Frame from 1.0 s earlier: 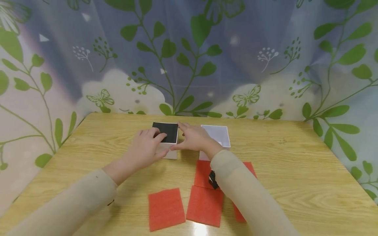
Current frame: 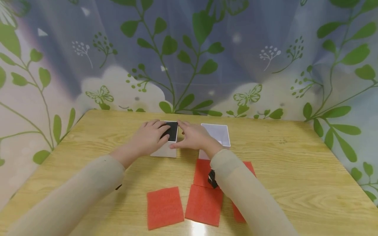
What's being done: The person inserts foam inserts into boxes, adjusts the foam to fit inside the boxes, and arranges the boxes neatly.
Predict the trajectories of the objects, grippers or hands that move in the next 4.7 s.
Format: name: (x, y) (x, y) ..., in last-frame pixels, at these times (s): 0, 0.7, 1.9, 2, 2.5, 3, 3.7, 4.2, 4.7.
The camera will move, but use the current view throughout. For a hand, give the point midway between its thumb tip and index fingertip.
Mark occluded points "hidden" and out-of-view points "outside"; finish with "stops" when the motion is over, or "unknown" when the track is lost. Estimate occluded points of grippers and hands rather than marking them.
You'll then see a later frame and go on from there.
left hand: (171, 131) (173, 127) (160, 133) (158, 130) (155, 132) (157, 126) (158, 134) (172, 141) (175, 137)

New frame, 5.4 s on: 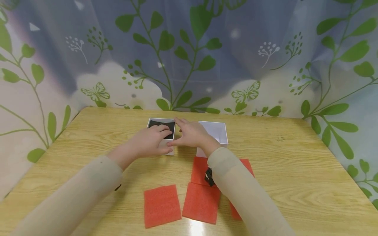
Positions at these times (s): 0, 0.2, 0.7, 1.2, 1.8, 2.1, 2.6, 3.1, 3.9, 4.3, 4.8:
left hand: (173, 140) (172, 142) (175, 135) (193, 127) (202, 130) stops
right hand: (172, 130) (172, 129) (172, 122) (188, 108) (223, 134) (221, 143) (218, 152) (193, 178) (167, 199) (160, 206) (158, 205)

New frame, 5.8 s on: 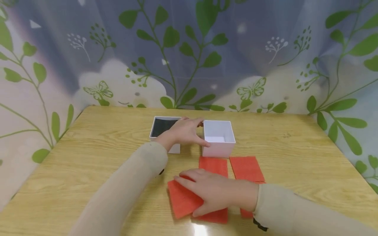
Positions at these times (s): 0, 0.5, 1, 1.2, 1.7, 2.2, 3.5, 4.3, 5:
red foam square: (188, 195) (209, 180) (217, 164) (220, 157) (225, 141) (224, 136) (218, 132) stops
right hand: (183, 192) (204, 176) (213, 161) (216, 154) (221, 140) (219, 133) (213, 129) stops

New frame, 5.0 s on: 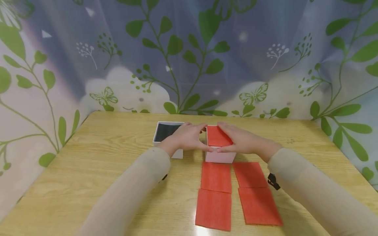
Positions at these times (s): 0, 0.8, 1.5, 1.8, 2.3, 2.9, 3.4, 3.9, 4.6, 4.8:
right hand: (216, 135) (222, 137) (211, 158) unknown

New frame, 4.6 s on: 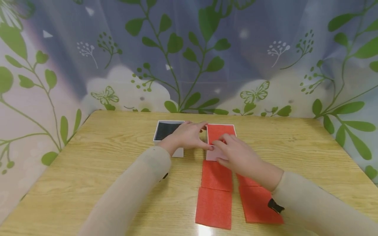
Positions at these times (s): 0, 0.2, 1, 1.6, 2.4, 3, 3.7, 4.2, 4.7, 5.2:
right hand: (213, 151) (213, 151) (212, 149) (212, 147) (209, 144) (209, 143) (209, 143) (208, 143) (209, 145) (211, 149)

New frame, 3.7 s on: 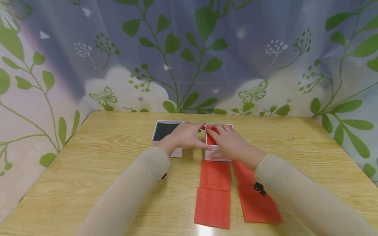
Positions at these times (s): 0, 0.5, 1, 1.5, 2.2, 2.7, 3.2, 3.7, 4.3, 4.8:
right hand: (207, 143) (207, 143) (207, 144) (209, 149) (211, 150) (213, 152) (215, 152) (216, 151) (217, 135) (221, 135)

